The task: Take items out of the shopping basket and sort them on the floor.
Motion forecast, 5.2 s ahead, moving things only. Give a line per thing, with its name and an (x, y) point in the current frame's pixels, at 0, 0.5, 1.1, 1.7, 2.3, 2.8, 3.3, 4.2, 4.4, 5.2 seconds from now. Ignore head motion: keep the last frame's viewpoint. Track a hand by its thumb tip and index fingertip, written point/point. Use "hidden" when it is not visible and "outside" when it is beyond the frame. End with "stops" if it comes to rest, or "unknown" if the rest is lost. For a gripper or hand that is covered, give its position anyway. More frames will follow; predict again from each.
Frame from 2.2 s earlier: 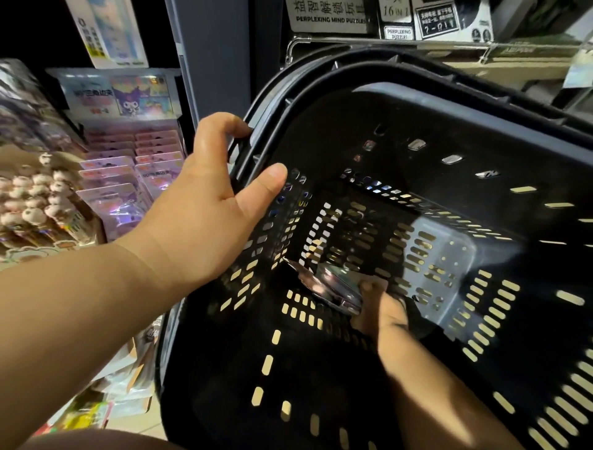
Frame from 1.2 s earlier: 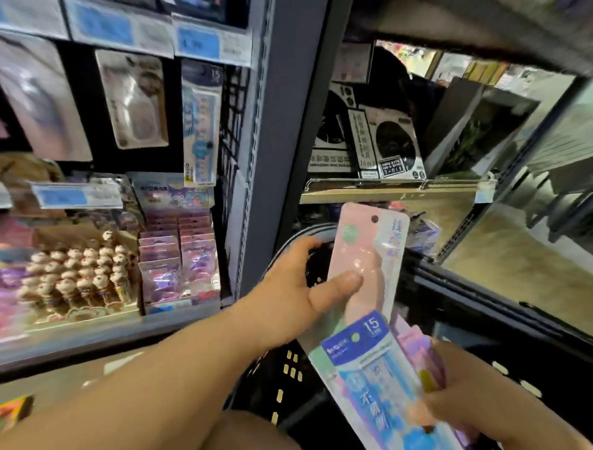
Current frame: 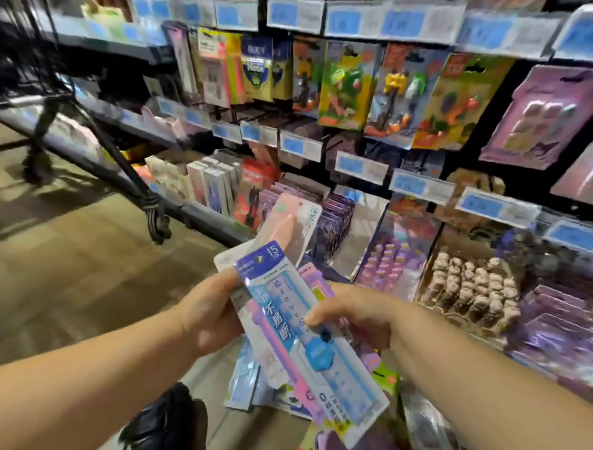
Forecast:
blue ruler pack: (310, 341) (265, 327) (248, 330) (238, 343) (262, 332) (311, 365) (320, 357) stops
pink Kuromi eraser pack: (310, 339) (268, 324) (243, 333) (217, 371) (215, 365) (206, 370) (222, 365) (333, 394) outside outside
pink-green correction pen pack: (285, 234) (266, 253) (262, 262) (247, 293) (235, 299) (219, 301) (228, 300) (257, 304) (265, 314) (280, 326)
pink-lavender correction pen pack: (246, 278) (226, 288) (222, 291) (213, 302) (205, 313) (187, 316) (198, 316) (237, 353) (241, 362) (249, 378)
pink-lavender correction pen pack: hidden hidden hidden hidden hidden hidden hidden (271, 356) (272, 370) (281, 385)
blue-green correction pen pack: hidden hidden hidden hidden hidden hidden hidden (255, 400) (254, 416) (255, 437)
left hand: (271, 269)/(287, 273) (247, 277)/(265, 287) (247, 284)/(261, 296) (222, 310)/(250, 331) (212, 312)/(227, 327) (195, 312)/(211, 325) (208, 310)/(224, 323) (236, 315)/(249, 318) (242, 324)/(256, 329) (254, 336)/(269, 346)
right hand: (309, 332)/(300, 324) (258, 303)/(271, 288) (254, 307)/(258, 303) (249, 323)/(245, 322) (273, 313)/(263, 315) (316, 366)/(311, 351) (291, 334)/(288, 337) (345, 380)/(341, 374) (371, 437)/(368, 423) (346, 372)/(348, 371)

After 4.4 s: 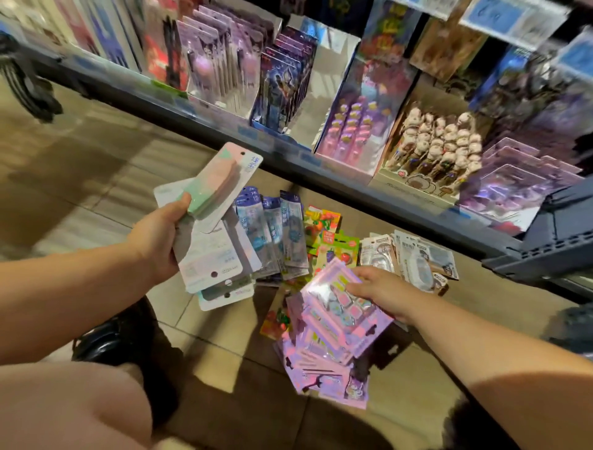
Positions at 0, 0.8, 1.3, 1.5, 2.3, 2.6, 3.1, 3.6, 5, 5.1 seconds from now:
pink Kuromi eraser pack: (345, 306) (328, 290) stops
pink-green correction pen pack: (221, 184) (234, 190) (231, 184) (222, 184) (292, 212) (302, 223) (252, 279) (236, 288) (172, 311) (172, 311)
pink-lavender correction pen pack: (199, 239) (207, 251) (206, 253) (195, 254) (197, 254) (217, 248) (144, 240) (112, 234) (163, 216) (162, 212)
pink-lavender correction pen pack: (239, 243) (250, 256) (258, 267) (251, 269) (232, 261) (248, 255) (187, 238) (157, 234) (202, 213) (201, 212)
blue-green correction pen pack: (225, 288) (229, 305) (230, 319) (221, 322) (194, 330) (218, 321) (168, 308) (151, 304) (220, 290) (223, 288)
left hand: (193, 197)/(212, 202) (211, 209)/(232, 219) (225, 211)/(240, 216) (227, 211)/(229, 213) (205, 254)/(218, 239) (228, 230)/(237, 230) (162, 218)/(170, 223) (131, 216)/(135, 220) (160, 184)/(207, 188) (156, 179)/(208, 187)
right hand: (343, 289)/(339, 278) (321, 236)/(322, 236) (248, 198)/(250, 197) (246, 197)/(248, 195) (279, 216)/(285, 211) (293, 228)/(298, 222) (250, 285)/(254, 281) (238, 300)/(247, 287) (174, 267)/(210, 203) (175, 266)/(206, 205)

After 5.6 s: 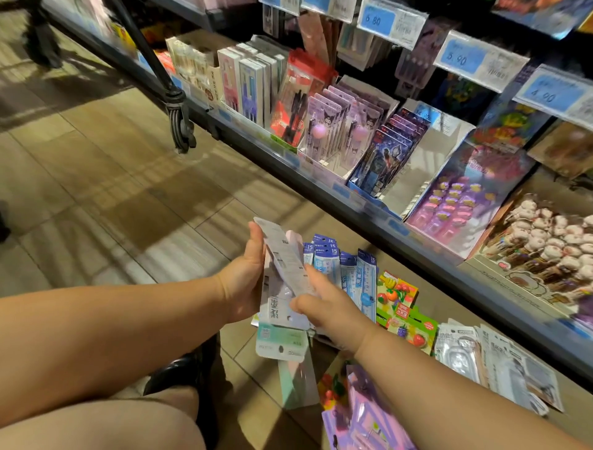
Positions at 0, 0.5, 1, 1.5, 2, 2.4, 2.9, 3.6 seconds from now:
pink-lavender correction pen pack: (285, 264) (313, 281) (304, 344) (306, 374) (306, 374) (306, 374) (306, 374) hidden
pink-lavender correction pen pack: (283, 292) (266, 278) (262, 293) (296, 293) (307, 339) (312, 364) stops
blue-green correction pen pack: (282, 336) (257, 332) (253, 342) (262, 329) (262, 314) (280, 312) (291, 321) (287, 359)
left hand: (258, 222)/(309, 248) (276, 258)/(276, 252) (274, 274)/(271, 278) (291, 284)/(285, 278) (263, 268)/(267, 281) (271, 256)/(294, 275) (280, 297)/(269, 283) (443, 282)/(435, 285)
right hand: (289, 304)/(277, 272) (315, 281)/(309, 288) (315, 318)/(315, 313) (306, 312)/(302, 302) (326, 327)/(329, 311) (258, 336)/(280, 308) (297, 325)/(297, 335) (486, 294)/(472, 300)

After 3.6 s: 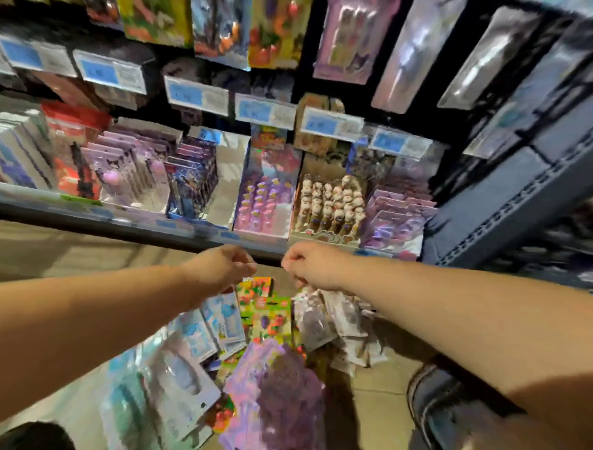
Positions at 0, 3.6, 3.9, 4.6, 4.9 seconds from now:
black shopping basket: (473, 413) outside outside outside outside
left hand: (258, 265)/(253, 271) outside outside outside outside

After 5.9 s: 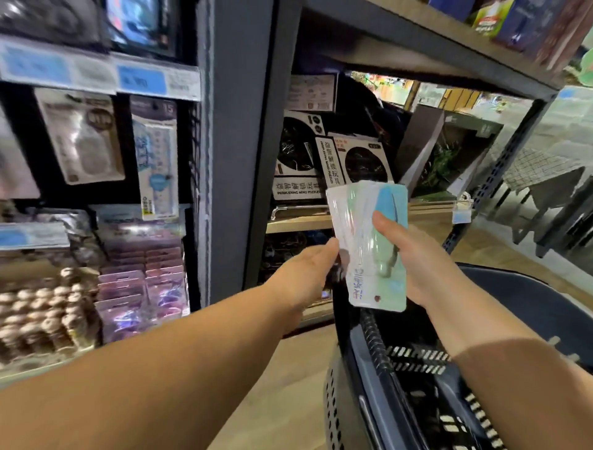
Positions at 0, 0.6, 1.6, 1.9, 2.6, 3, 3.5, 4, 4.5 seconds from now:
blue-green correction pen pack: (378, 246) outside hidden hidden hidden hidden hidden hidden hidden
pink-green correction pen pack: (345, 232) outside outside outside outside outside stops
left hand: (333, 235)/(347, 250) outside outside outside outside outside outside outside outside
right hand: (372, 215)/(363, 216) outside/(4, 256) outside outside outside outside outside outside outside

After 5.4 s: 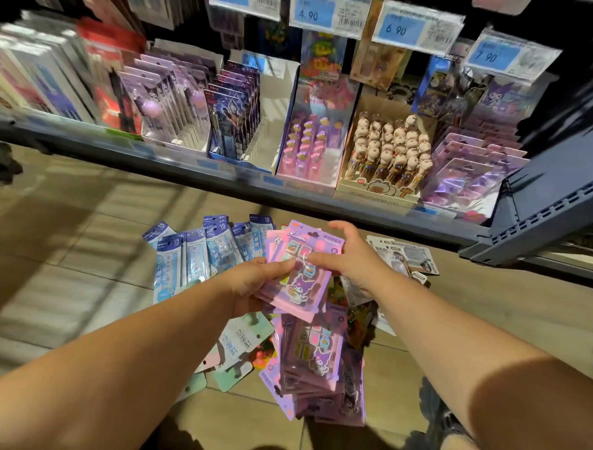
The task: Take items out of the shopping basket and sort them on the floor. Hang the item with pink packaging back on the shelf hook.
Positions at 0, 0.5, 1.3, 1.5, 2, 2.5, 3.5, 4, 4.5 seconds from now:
pink Kuromi eraser pack: (301, 271) (260, 288) (259, 297) (259, 298) (267, 274) (244, 280) (201, 249) (190, 45) hidden
pink Kuromi eraser pack: (313, 348) (312, 344) (319, 326) (323, 317) (304, 277) (252, 286) (209, 253) outside hidden
pink Kuromi eraser pack: hidden hidden hidden hidden (322, 358) (322, 358) (297, 250) (342, 113) outside
left hand: (299, 269)/(296, 271) (259, 285)/(253, 281) (261, 293)/(250, 289) (261, 293)/(250, 290) (287, 266)/(282, 270) (262, 280)/(249, 272) (239, 259)/(225, 248) (266, 130)/(239, 119) outside
right hand: (302, 256)/(323, 227) (306, 331)/(341, 305) (312, 321)/(342, 303) (316, 310)/(344, 293) (305, 263)/(309, 250) (303, 266)/(306, 275) (312, 263)/(315, 246) (354, 137)/(358, 104) outside

